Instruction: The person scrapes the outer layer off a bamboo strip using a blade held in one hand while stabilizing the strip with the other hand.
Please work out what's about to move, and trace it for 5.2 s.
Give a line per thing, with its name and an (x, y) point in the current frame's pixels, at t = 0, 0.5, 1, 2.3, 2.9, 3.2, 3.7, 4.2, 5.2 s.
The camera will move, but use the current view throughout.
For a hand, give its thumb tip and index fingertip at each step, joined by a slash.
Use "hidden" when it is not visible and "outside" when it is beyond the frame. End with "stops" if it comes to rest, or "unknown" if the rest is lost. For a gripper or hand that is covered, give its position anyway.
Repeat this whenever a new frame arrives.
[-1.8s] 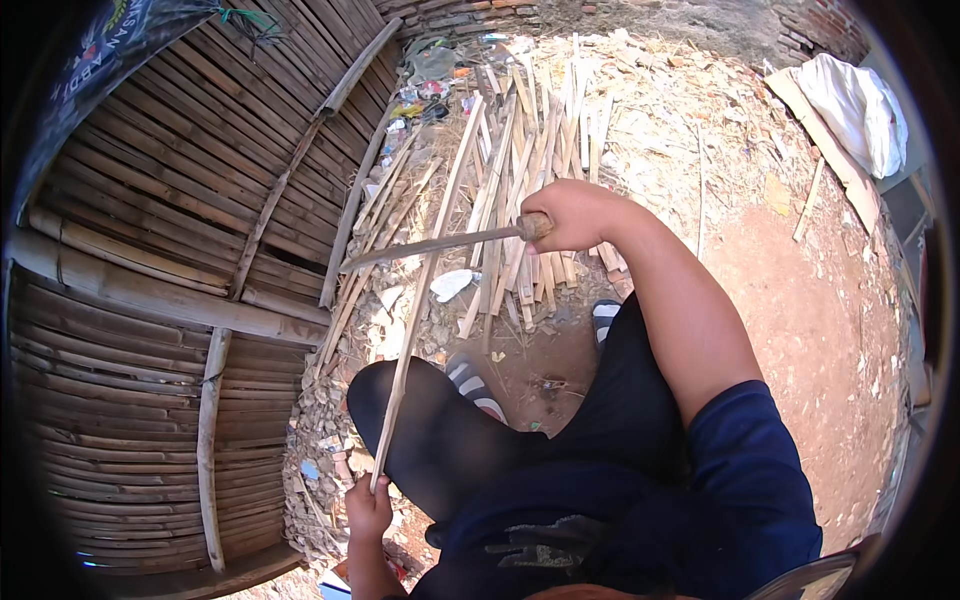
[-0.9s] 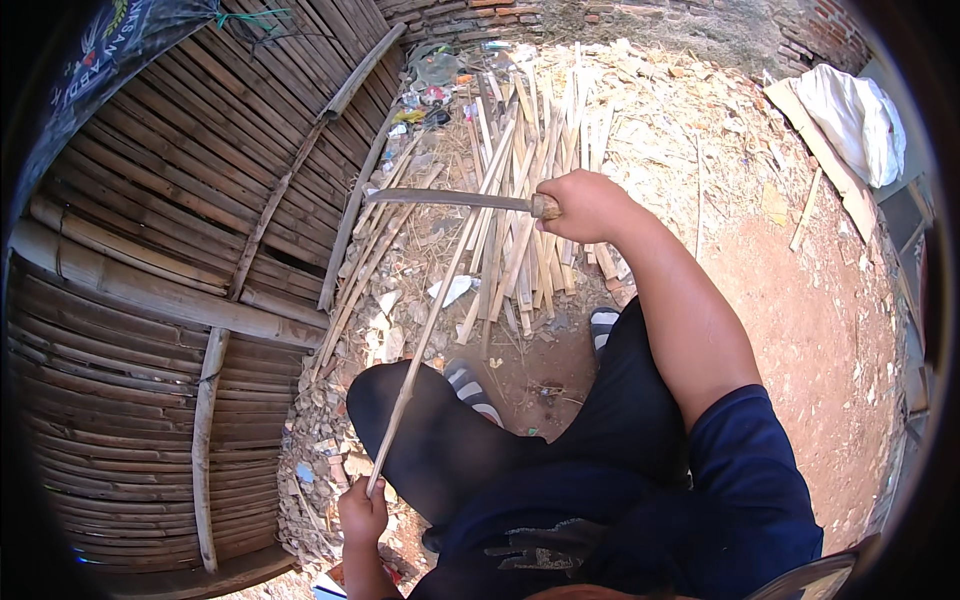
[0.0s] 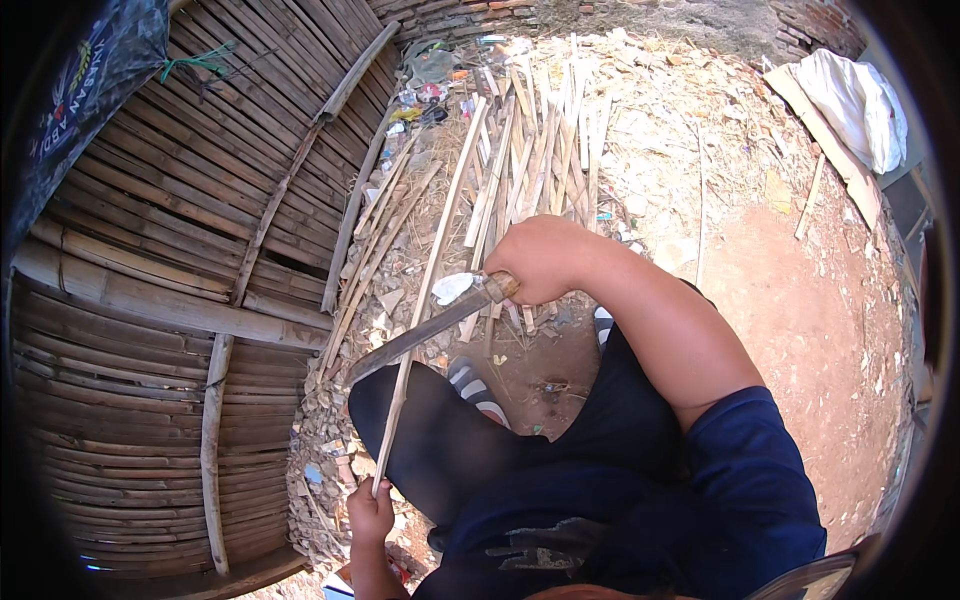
machete with wooden handle: (435, 325) (439, 295) (456, 186) (443, 202) (457, 207) (437, 279) (436, 313) (447, 217) (446, 230)
right hand: (514, 295)/(509, 274) (524, 283)/(523, 261) (536, 231)/(539, 200) (529, 239)/(527, 209) (540, 240)/(535, 208) (523, 276)/(518, 249) (525, 301)/(511, 265) (536, 246)/(530, 217) (537, 244)/(528, 218)

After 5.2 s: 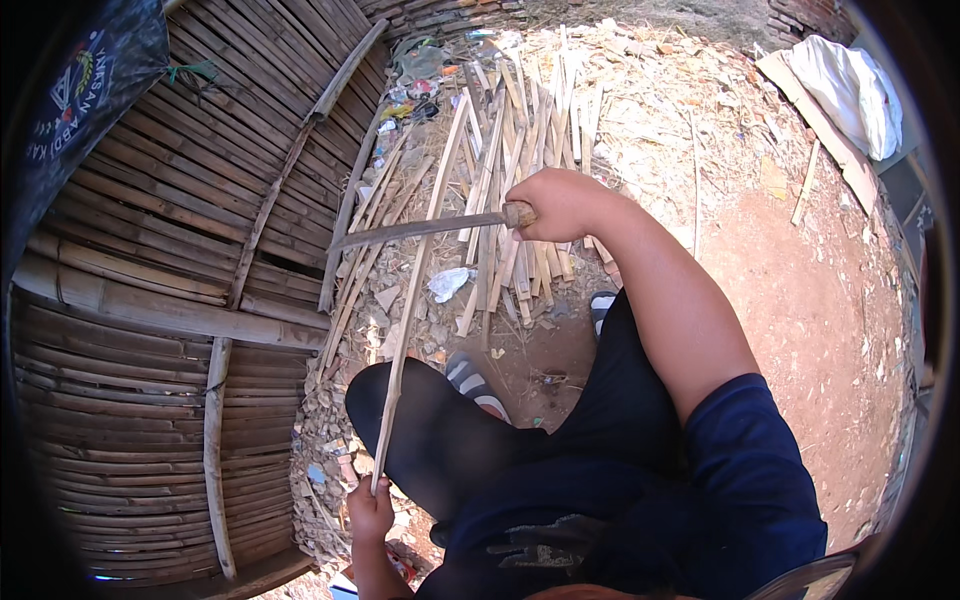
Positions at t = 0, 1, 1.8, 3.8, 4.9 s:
long pale bamboo strip: (413, 286) (415, 285) (420, 286) (410, 283) (407, 258)
machete with wooden handle: (434, 226) (427, 264) (417, 323) (417, 330) (418, 267)
right hand: (525, 237)/(516, 211) (517, 268)/(507, 238) (504, 296)/(494, 273) (502, 295)/(482, 276) (515, 252)/(508, 232)

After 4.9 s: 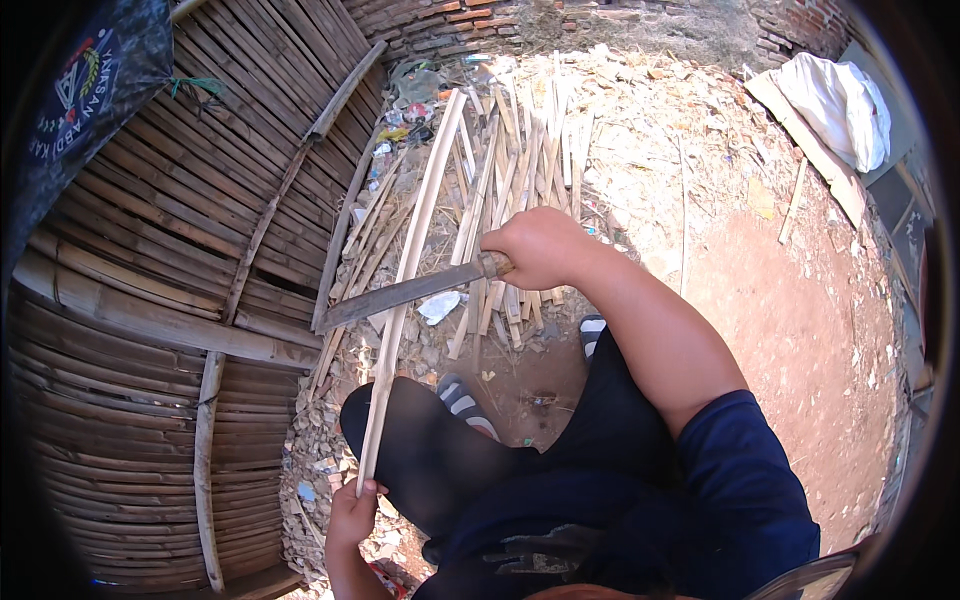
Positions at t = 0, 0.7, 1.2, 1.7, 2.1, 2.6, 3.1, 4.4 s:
long pale bamboo strip: (403, 279) (410, 249) (449, 254) (423, 254) (413, 258) (406, 255) (405, 256) (425, 256)
machete with wooden handle: (415, 288) (419, 321) (424, 333) (432, 251) (439, 195) (423, 289) (419, 344) (431, 307)
left hand: (374, 480)/(387, 493) (405, 433)/(408, 442) (419, 429)/(415, 438) (408, 428)/(412, 438) (404, 428)/(409, 438) (403, 430)/(406, 439) (409, 428)/(409, 438) (413, 429)/(410, 439)
right hand: (509, 275)/(502, 256) (514, 284)/(505, 269) (514, 306)/(501, 286) (522, 260)/(523, 236) (518, 222)/(522, 198) (511, 275)/(506, 253) (510, 306)/(492, 289) (511, 291)/(510, 264)

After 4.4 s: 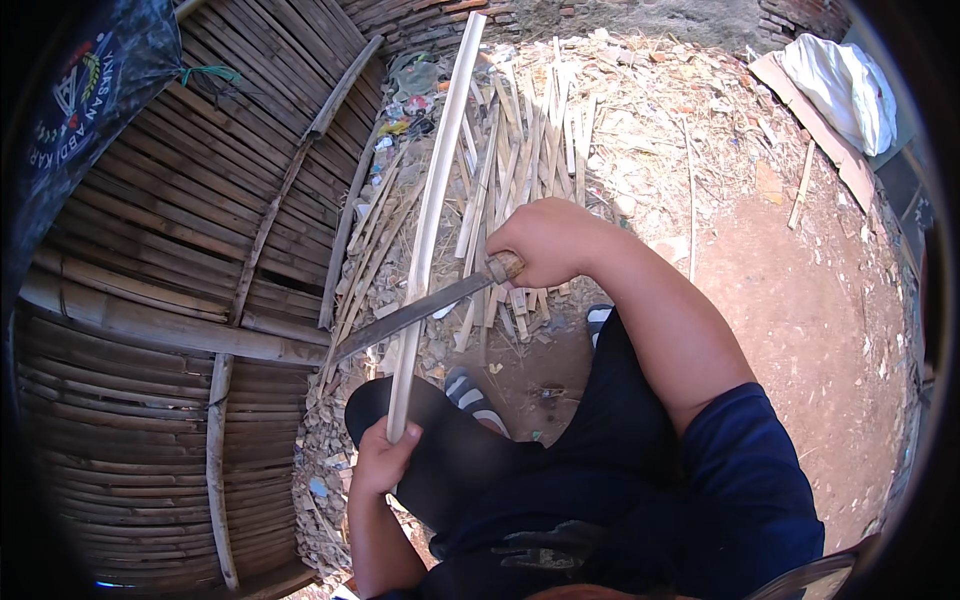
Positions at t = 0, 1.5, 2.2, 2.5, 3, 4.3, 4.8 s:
long pale bamboo strip: (423, 252) (439, 256) (461, 259) stops
machete with wooden handle: (429, 304) (475, 152) (454, 221) (485, 163) (451, 220) (461, 170) (454, 183)
right hand: (509, 285)/(508, 258) (546, 198)/(554, 167) (535, 252)/(532, 214) (545, 219)/(547, 191) (536, 244)/(537, 214) (530, 230)/(533, 200) (529, 235)/(536, 212)

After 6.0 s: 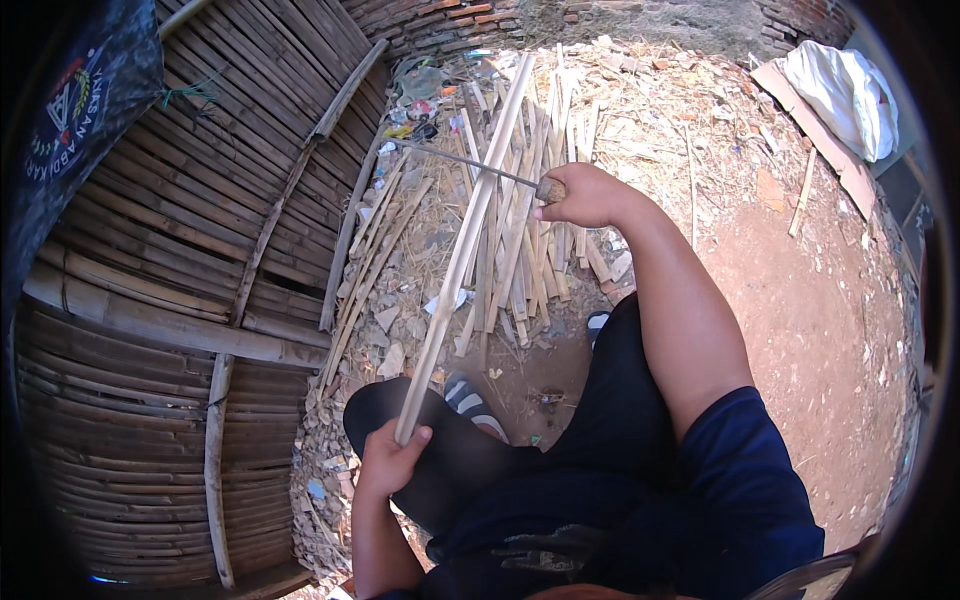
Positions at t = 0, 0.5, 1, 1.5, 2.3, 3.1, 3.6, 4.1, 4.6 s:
long pale bamboo strip: (459, 264) (453, 263) (455, 262) (452, 260) (443, 262) (441, 254) (438, 255) (427, 258) (429, 259)
machete with wooden handle: (478, 165) (464, 166) (445, 220) (432, 294) (466, 159) (428, 252) (456, 162) (446, 162) (433, 202)
left hand: (427, 430)/(419, 436) (427, 431)/(420, 438) (427, 433)/(422, 438) (426, 432)/(420, 439) (423, 432)/(417, 439) (424, 433)/(420, 440) (422, 433)/(418, 440) (409, 436)/(412, 444) (412, 439)/(413, 443)
right hand: (541, 226)/(545, 196) (533, 222)/(539, 195) (537, 248)/(536, 217) (522, 291)/(514, 255) (534, 218)/(539, 193) (514, 268)/(522, 244) (533, 215)/(541, 191) (520, 205)/(536, 191) (519, 232)/(523, 209)

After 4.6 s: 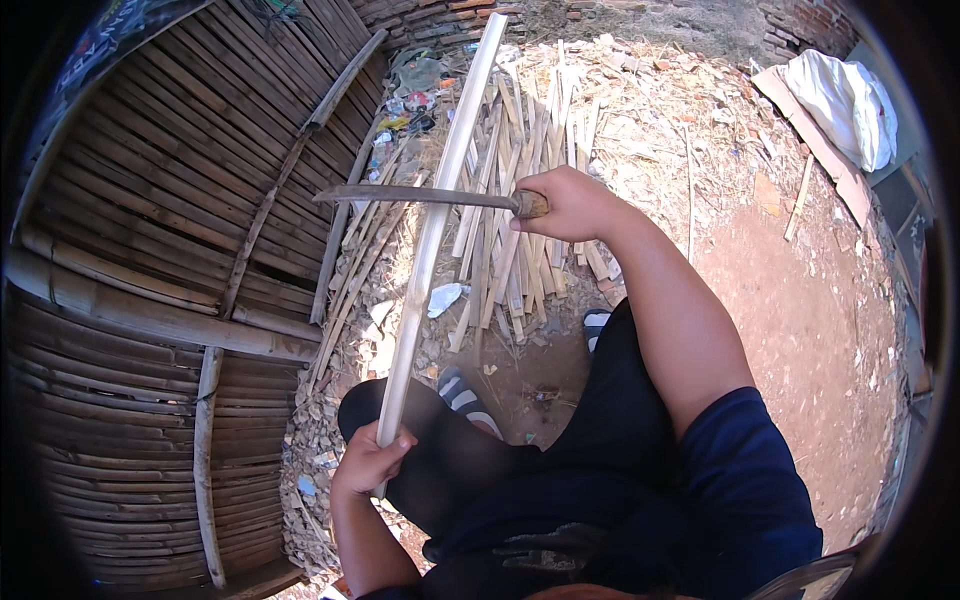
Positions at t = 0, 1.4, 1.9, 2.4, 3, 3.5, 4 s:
machete with wooden handle: (432, 195) (444, 153) (476, 131) (458, 155) (485, 143) (424, 245) (430, 292)
left hand: (409, 439)/(409, 443) (407, 450)/(407, 445) (410, 451)/(406, 444) (410, 452)/(405, 444) (411, 452)/(404, 444) (411, 454)/(406, 443) (420, 457)/(413, 443)
right hand: (520, 228)/(524, 205) (521, 213)/(538, 199) (529, 201)/(541, 184) (533, 212)/(541, 195) (527, 204)/(538, 191) (515, 261)/(520, 235) (521, 282)/(514, 251)

